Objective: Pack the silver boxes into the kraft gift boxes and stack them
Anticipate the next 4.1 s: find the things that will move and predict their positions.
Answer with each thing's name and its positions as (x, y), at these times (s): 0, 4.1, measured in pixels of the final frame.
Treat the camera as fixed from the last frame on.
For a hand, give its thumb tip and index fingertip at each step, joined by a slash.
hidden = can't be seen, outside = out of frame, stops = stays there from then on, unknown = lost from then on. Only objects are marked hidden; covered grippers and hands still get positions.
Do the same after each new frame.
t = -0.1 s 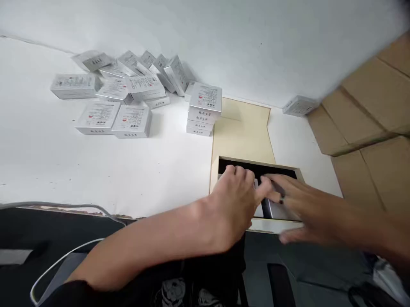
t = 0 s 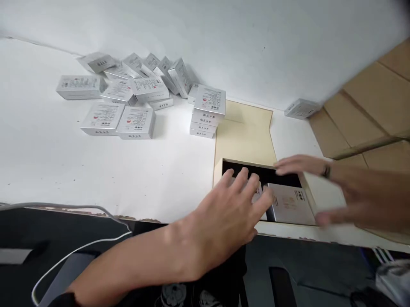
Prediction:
kraft gift box: (263, 188) outside
white cable: (58, 206) outside
left hand: (251, 222)/(266, 187) outside

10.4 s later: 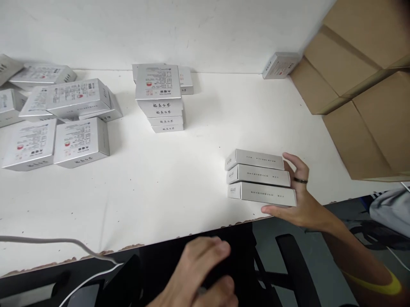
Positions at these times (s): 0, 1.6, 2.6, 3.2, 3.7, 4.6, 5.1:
bunch of three silver boxes: (259, 177) (258, 200) (256, 197) (223, 210) (159, 220) (189, 217) (232, 227)
silver box: (136, 72) (136, 72) (136, 72) (136, 72) (136, 72) (176, 44) (219, 169)
left hand: (217, 273)/(229, 260) (226, 224)/(236, 195) (250, 233)/(238, 197) (220, 237)/(197, 188) (164, 244)/(113, 204) (184, 246)/(151, 195) (218, 245)/(207, 198)

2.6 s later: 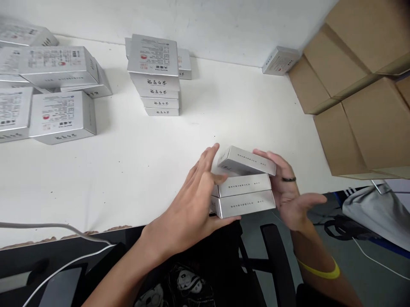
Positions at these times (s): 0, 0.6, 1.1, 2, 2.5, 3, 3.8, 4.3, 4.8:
bunch of three silver boxes: (245, 183) (212, 193) (146, 200) (177, 200) (220, 210) (214, 199) stops
silver box: (129, 47) (129, 47) (129, 47) (174, 14) (211, 151) (195, 146) (196, 156) (196, 154) (205, 160)
silver box: (184, 63) (173, 57) (167, 54) (179, 61) (186, 66) stops
left hand: (236, 217)/(228, 182) (207, 220)/(188, 170) (150, 225)/(95, 180) (171, 229)/(139, 175) (204, 228)/(197, 181) (209, 227)/(191, 173) (208, 224)/(186, 167) (206, 224)/(183, 168) (206, 226)/(189, 176)
right hand: (326, 195)/(270, 153) (275, 125)/(243, 107) (159, 55)/(169, 50) (190, 25)/outside (195, 150)/(217, 141) (206, 162)/(198, 143) (248, 163)/(230, 127) (224, 173)/(212, 136) (246, 144)/(213, 152)

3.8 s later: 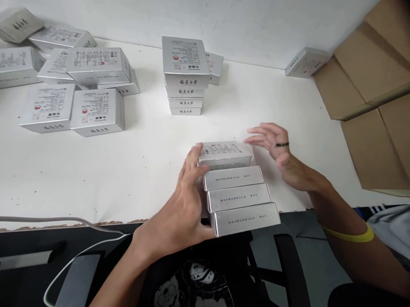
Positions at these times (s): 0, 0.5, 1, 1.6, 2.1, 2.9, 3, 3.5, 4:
bunch of three silver boxes: (240, 200) (237, 198) (239, 201) (238, 197) (238, 196) (249, 201) (247, 203) (242, 192) (261, 77)
silver box: (225, 154) (223, 153) (234, 159) (227, 157) (228, 161) (244, 160) (243, 162) (214, 162) (244, 101)
left hand: (228, 226)/(213, 165) (226, 226)/(210, 166) (226, 228)/(216, 175) (229, 228)/(219, 156) (226, 228)/(203, 158) (237, 242)/(226, 157) (236, 240)/(222, 158) (229, 241)/(197, 159) (143, 214)/(137, 212)
right hand: (279, 166)/(258, 127) (245, 175)/(235, 136) (280, 146)/(235, 152) (241, 234)/(246, 149) (251, 257)/(229, 149) (257, 244)/(269, 154) (275, 261)/(285, 146) (258, 213)/(220, 154) (248, 103)/(266, 42)

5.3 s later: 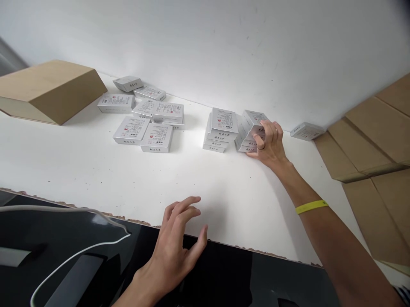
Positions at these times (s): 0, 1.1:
left hand: (198, 222)/(202, 215) (217, 245)/(223, 240)

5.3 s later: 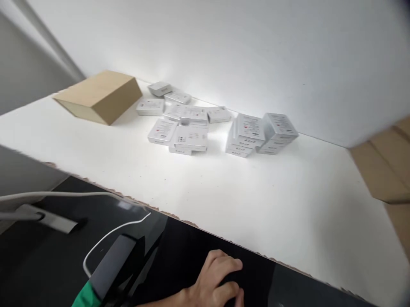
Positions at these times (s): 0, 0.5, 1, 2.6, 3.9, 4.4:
kraft gift box: hidden hidden (291, 215) (343, 223) (335, 212) (330, 214)
pair of stacked silver boxes: (249, 131) (249, 131) (249, 131) (249, 131) (352, 215) (313, 225)
left hand: (227, 280)/(237, 296) (257, 245)/(226, 194) (275, 237)/(252, 181) (274, 145)/(250, 121) (353, 238)/(361, 221) (383, 247)/(343, 214)

